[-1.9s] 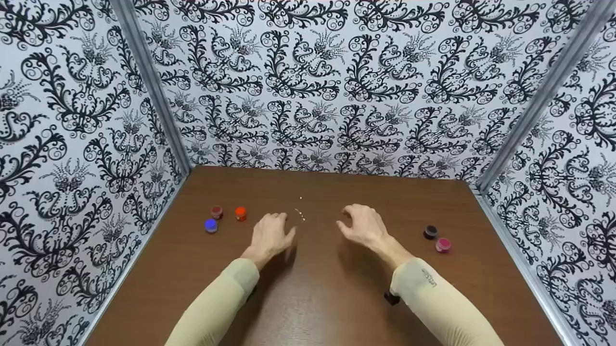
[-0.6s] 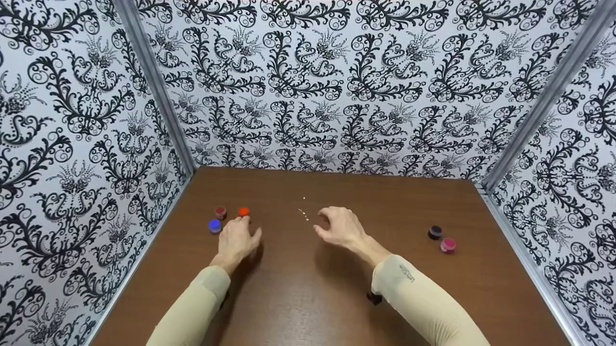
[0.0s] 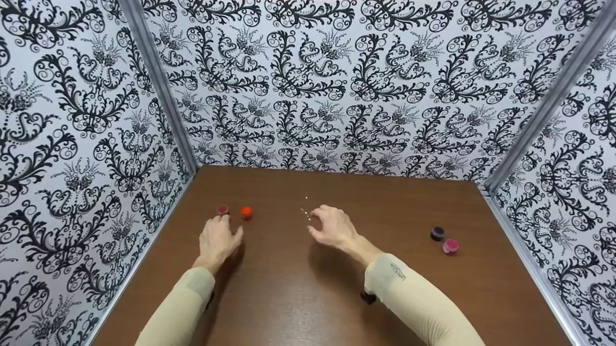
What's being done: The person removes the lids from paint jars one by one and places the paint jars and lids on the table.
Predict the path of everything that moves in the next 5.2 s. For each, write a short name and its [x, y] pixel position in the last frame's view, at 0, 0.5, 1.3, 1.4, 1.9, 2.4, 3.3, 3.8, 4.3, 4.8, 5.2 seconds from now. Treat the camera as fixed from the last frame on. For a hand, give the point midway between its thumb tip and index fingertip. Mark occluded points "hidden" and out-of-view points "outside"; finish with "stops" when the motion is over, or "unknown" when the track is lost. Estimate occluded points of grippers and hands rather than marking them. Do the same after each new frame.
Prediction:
blue paint jar: [217, 228] [217, 228] [217, 227] [217, 227] [217, 227] [217, 227] [226, 222] [238, 216] [257, 216] [273, 214] [286, 216]
blue jar lid: [217, 223] [217, 223] [217, 222] [217, 222] [217, 223] [217, 222] [227, 217] [239, 212] [257, 211] [274, 209] [287, 210]
left hand: [236, 227] [217, 227] [217, 230] [218, 230] [219, 231] [219, 229] [230, 222] [242, 218] [261, 218] [279, 217] [292, 217]
right hand: [311, 225] [305, 226] [290, 229] [289, 229] [284, 233] [281, 234] [286, 227] [288, 223] [290, 221] [295, 220] [302, 215]

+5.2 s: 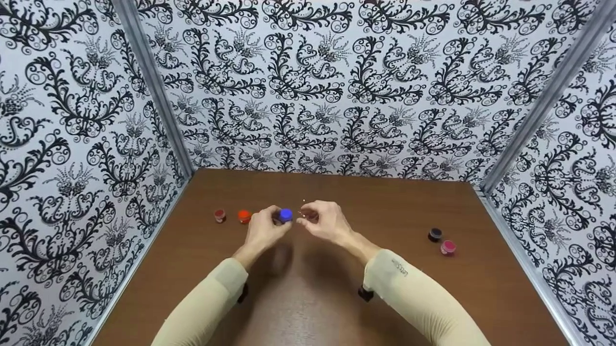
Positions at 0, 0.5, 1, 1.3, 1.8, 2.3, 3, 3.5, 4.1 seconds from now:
blue paint jar: [285, 219] [301, 222] [313, 226] [318, 226] [323, 227] [323, 228] [323, 227] [328, 230] [329, 234]
blue jar lid: [286, 213] [303, 217] [315, 221] [321, 222] [326, 222] [326, 224] [326, 223] [331, 225] [332, 230]
left hand: [290, 221] [307, 226] [318, 229] [323, 231] [330, 230] [332, 230] [331, 231] [336, 234] [338, 239]
right hand: [301, 218] [310, 222] [315, 226] [319, 228] [324, 228] [325, 228] [327, 227] [330, 230] [329, 234]

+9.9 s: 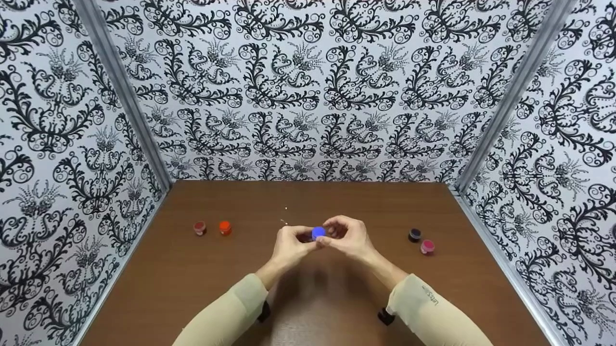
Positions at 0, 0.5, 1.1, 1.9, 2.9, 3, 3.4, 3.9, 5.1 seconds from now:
blue paint jar: [316, 237] [316, 240] [316, 241] [313, 239] [307, 240] [306, 240] [298, 236] [291, 233] [272, 229]
blue jar lid: [319, 233] [319, 235] [319, 236] [316, 235] [313, 234] [312, 234] [309, 235] [305, 239] [287, 250]
left hand: [324, 240] [324, 242] [326, 245] [321, 243] [315, 244] [313, 244] [305, 241] [297, 237] [278, 233]
right hand: [322, 236] [319, 240] [319, 240] [316, 240] [312, 237] [312, 237] [309, 239] [305, 243] [287, 254]

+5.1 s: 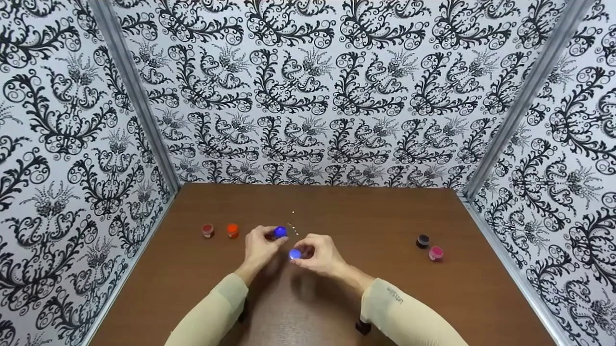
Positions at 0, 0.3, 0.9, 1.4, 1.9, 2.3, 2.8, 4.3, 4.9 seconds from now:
blue jar lid: [295, 254] [292, 256] [286, 262] [281, 267] [279, 270] stops
left hand: [285, 237] [282, 236] [277, 236] [279, 236] [278, 239] [279, 241] [278, 241] [250, 234] [237, 242]
right hand: [295, 258] [292, 261] [287, 267] [282, 271] [278, 275] [279, 276] [280, 276] [300, 253] [294, 253]

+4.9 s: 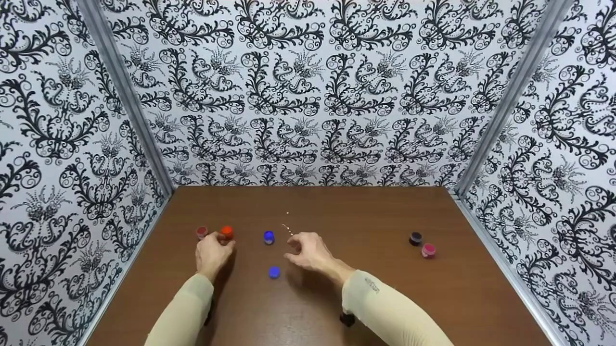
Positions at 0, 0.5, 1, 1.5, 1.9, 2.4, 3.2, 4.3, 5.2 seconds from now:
orange paint jar with lid: [226, 233] [227, 232] [227, 232] [226, 231] [227, 231] [225, 231] [238, 227] [273, 226] [294, 231]
left hand: [231, 243] [229, 240] [229, 238] [231, 238] [231, 238] [230, 238] [242, 231] [280, 231] [300, 238]
right hand: [288, 253] [280, 254] [278, 254] [274, 255] [274, 253] [274, 253] [278, 244] [290, 234] [297, 234]

